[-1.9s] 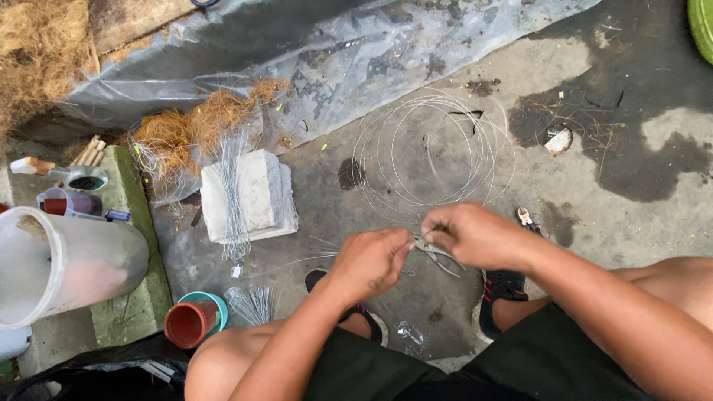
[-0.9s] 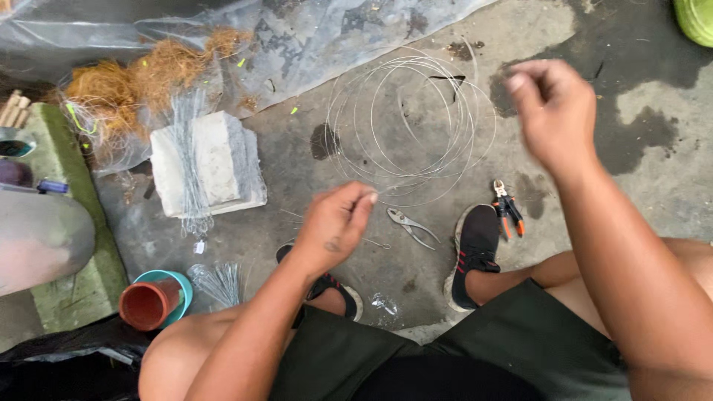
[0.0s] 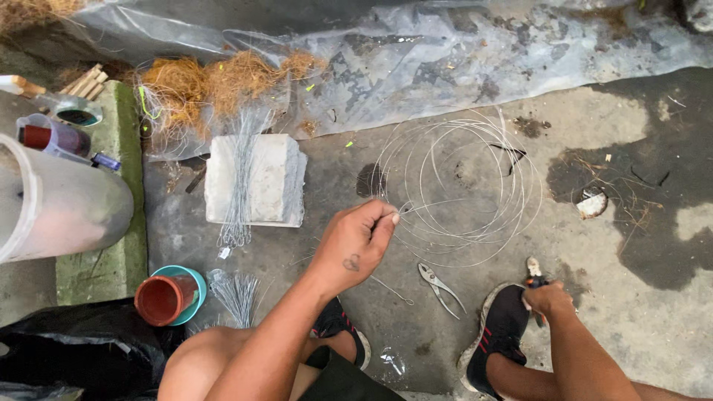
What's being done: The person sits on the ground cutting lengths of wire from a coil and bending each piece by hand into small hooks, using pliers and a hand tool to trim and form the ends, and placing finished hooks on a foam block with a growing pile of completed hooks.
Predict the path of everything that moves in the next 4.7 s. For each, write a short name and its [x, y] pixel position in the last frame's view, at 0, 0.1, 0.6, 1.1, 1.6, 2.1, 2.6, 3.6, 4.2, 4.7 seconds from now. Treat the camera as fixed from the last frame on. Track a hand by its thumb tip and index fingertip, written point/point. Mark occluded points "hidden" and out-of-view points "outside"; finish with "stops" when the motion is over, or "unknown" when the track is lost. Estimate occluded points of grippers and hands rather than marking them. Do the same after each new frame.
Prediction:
orange and black wire cutters: [537, 283] [540, 275] [509, 258] [452, 288] [464, 289] [473, 295] [476, 295] hidden outside outside
thin bent wire piece: [401, 212] [397, 212] [389, 219] [399, 243] [401, 243] [398, 244] [397, 245] [430, 255] [447, 274] [451, 271]
left hand: [395, 217]/[393, 218] [391, 217]/[389, 217] [383, 224]/[382, 221] [389, 248]/[389, 243] [394, 248]/[391, 244] [390, 249]/[389, 245] [391, 251]/[388, 246] [424, 265]/[422, 259] [446, 283]/[445, 283] [443, 279]/[445, 279]
right hand: [518, 295]/[550, 282] [515, 267]/[536, 268] [486, 275]/[472, 243] [435, 310]/[423, 286] [440, 306]/[433, 285] [445, 304]/[433, 273] [444, 302]/[439, 288] [448, 259]/[437, 248] [456, 267]/[458, 267] [477, 259]/[472, 253]

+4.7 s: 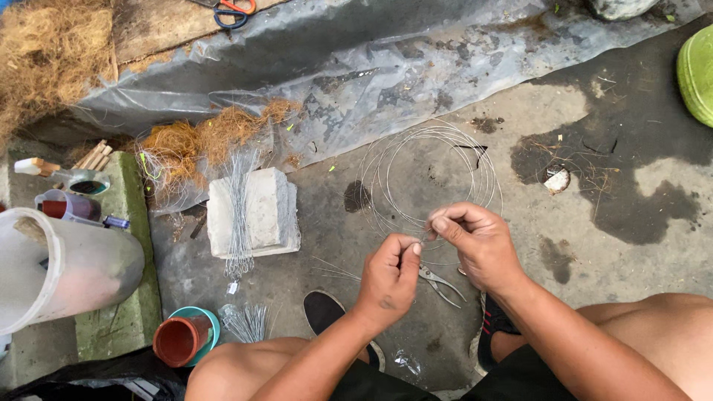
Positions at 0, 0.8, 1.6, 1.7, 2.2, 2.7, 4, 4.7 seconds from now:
thin bent wire piece: [423, 239] [417, 233] [406, 232] [406, 234] [413, 244] [431, 249] [423, 243] [413, 248]
left hand: [418, 248]/[421, 248] [408, 238]/[408, 233] [399, 230]/[397, 220] [398, 233]/[397, 221] [406, 244]/[408, 230] [423, 259]/[423, 252] [415, 251]/[418, 248] [407, 254]/[402, 255]
right hand: [441, 224]/[437, 220] [439, 229]/[437, 225] [426, 241]/[421, 239] [422, 242]/[416, 243] [423, 254]/[423, 260] [448, 231]/[435, 237] [430, 244]/[421, 238] [430, 255]/[422, 249]

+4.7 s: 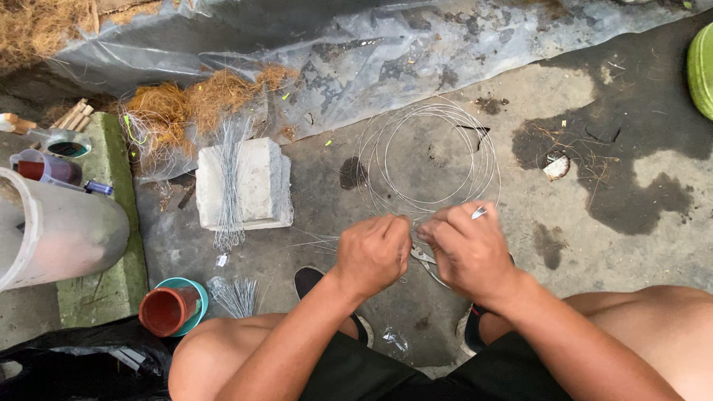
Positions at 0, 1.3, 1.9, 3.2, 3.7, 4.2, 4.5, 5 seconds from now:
thin bent wire piece: [413, 227] [412, 206] [412, 214] [414, 228] [435, 247] [409, 230] [423, 242] [406, 234]
left hand: [407, 234]/[401, 235] [402, 215]/[398, 214] [405, 215]/[396, 216] [404, 231]/[401, 229] [427, 266]/[429, 262] [397, 235]/[398, 233] [409, 257]/[413, 250] [397, 241]/[399, 236]
right hand: [430, 235]/[423, 229] [422, 213]/[417, 215] [424, 224]/[426, 223] [423, 241]/[426, 241] [438, 238]/[439, 237] [419, 243]/[423, 245] [436, 237]/[437, 237] [414, 241]/[413, 247]

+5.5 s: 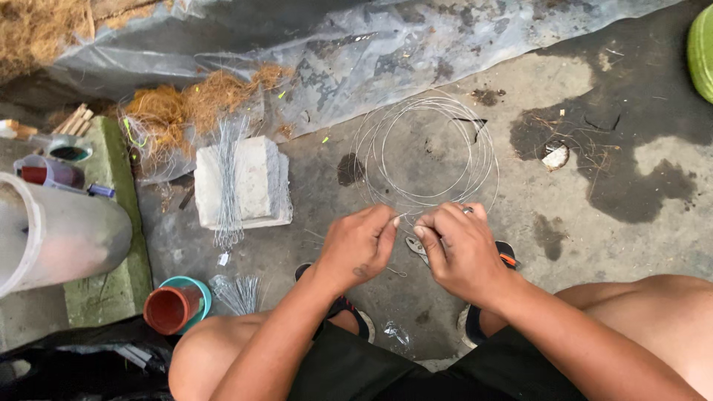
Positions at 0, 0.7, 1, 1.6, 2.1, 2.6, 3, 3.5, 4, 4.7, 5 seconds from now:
thin bent wire piece: [405, 218] [426, 239] [419, 227] [415, 218] [427, 241] [414, 229] [407, 221] [416, 232] stops
left hand: [395, 223]/[391, 223] [406, 261]/[412, 250] [412, 238]/[410, 238] [404, 229]/[403, 221] [417, 264]/[414, 254] [408, 238]/[408, 232] [401, 227]/[399, 222] [409, 245]/[409, 240] [400, 236]/[403, 235] [398, 241]/[411, 220] [406, 237]/[409, 224]
right hand: [416, 230]/[421, 227] [434, 237]/[440, 232] [428, 219]/[425, 219] [426, 225]/[430, 224] [433, 236]/[437, 233] [423, 220]/[419, 223] [420, 222]/[415, 228] [423, 231]/[427, 231] [424, 230]/[417, 224] [422, 228]/[417, 230] [423, 229]/[421, 230]

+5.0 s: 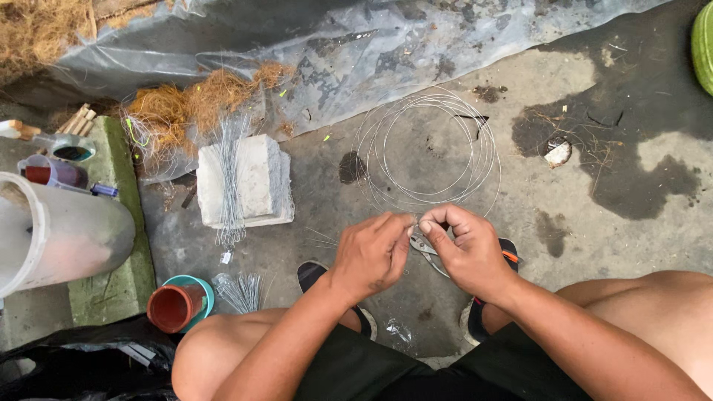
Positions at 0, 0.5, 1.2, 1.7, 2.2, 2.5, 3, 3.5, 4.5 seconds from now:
left hand: [408, 233]/[411, 220] [407, 237]/[410, 219] [407, 233]/[408, 234] [404, 246]/[408, 237] [413, 243]/[401, 238] [412, 237]/[407, 233] [414, 226]/[407, 240] [404, 239]/[414, 218] [402, 241]/[415, 221]
right hand: [425, 225]/[423, 226] [421, 230]/[422, 227] [417, 233]/[418, 230] [426, 232]/[426, 238] [425, 233]/[423, 239] [423, 233]/[421, 237] [415, 240]/[414, 241] [426, 226]/[426, 234] [425, 228]/[425, 235]

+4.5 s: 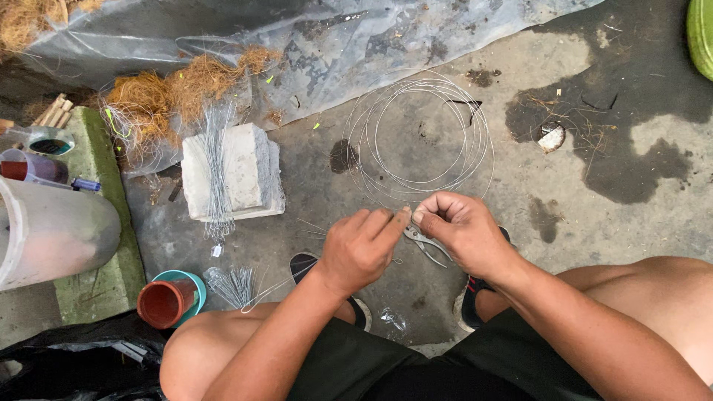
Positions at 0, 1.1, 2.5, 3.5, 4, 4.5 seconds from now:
thin bent wire piece: [411, 215] [414, 227] [412, 223] [422, 224] [382, 270] [354, 223]
left hand: [395, 229]/[408, 209] [404, 238]/[409, 228] [405, 226]/[406, 223] [413, 228]/[429, 229] [415, 227]/[430, 226] [362, 185]/[370, 184]
right hand: [418, 216]/[418, 224] [421, 225]/[425, 235] [419, 225]/[419, 225] [443, 217]/[443, 215] [441, 219]/[440, 217] [427, 194]/[428, 186]

